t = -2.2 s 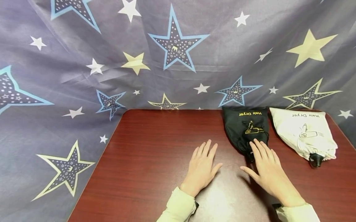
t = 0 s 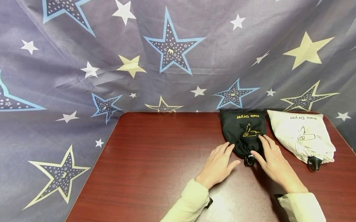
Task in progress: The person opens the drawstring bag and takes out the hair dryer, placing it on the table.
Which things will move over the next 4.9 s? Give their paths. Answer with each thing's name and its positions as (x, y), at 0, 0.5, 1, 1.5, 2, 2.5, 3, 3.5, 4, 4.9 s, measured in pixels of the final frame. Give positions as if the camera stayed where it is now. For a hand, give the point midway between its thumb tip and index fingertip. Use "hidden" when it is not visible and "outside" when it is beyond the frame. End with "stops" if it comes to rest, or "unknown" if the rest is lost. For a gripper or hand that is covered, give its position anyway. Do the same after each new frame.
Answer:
black drawstring hair dryer bag: (244, 130) (244, 130) (244, 130) (244, 130) (243, 131) (244, 131) (243, 131) (241, 132) (239, 132) (234, 133)
right hand: (250, 142) (250, 142) (248, 141) (247, 140) (247, 141) (247, 142) (247, 142) (245, 142) (243, 143) (237, 144)

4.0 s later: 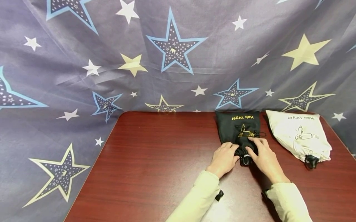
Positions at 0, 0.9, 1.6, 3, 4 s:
black drawstring hair dryer bag: (239, 131) (234, 132) (230, 134) (219, 135) (215, 136)
left hand: (233, 150) (228, 151) (224, 153) (212, 155) unknown
right hand: (242, 142) (236, 143) (232, 144) (220, 145) (215, 146)

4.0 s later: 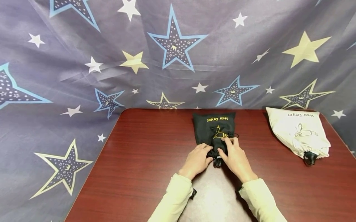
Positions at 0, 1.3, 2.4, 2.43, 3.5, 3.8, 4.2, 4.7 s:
right hand: (215, 143) (210, 145) (213, 154) (213, 154) (215, 156) (217, 156) stops

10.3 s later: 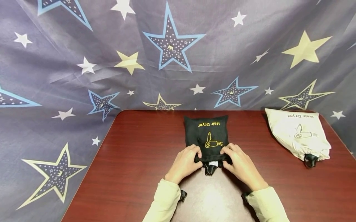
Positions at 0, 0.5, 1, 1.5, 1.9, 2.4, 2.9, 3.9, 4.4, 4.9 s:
left hand: (194, 160) (194, 160) (196, 159) (195, 159) (194, 159) (194, 159) (192, 157) stops
right hand: (218, 157) (219, 157) (219, 157) (219, 157) (221, 156) (223, 156) (222, 156) (224, 156) stops

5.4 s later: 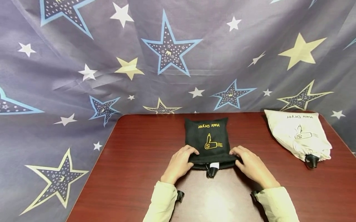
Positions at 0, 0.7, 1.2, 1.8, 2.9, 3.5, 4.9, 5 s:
left hand: (191, 157) (191, 159) (189, 159) (188, 158) (205, 154) (204, 156) stops
right hand: (229, 157) (228, 158) (229, 159) (228, 163) (220, 147) (211, 126) stops

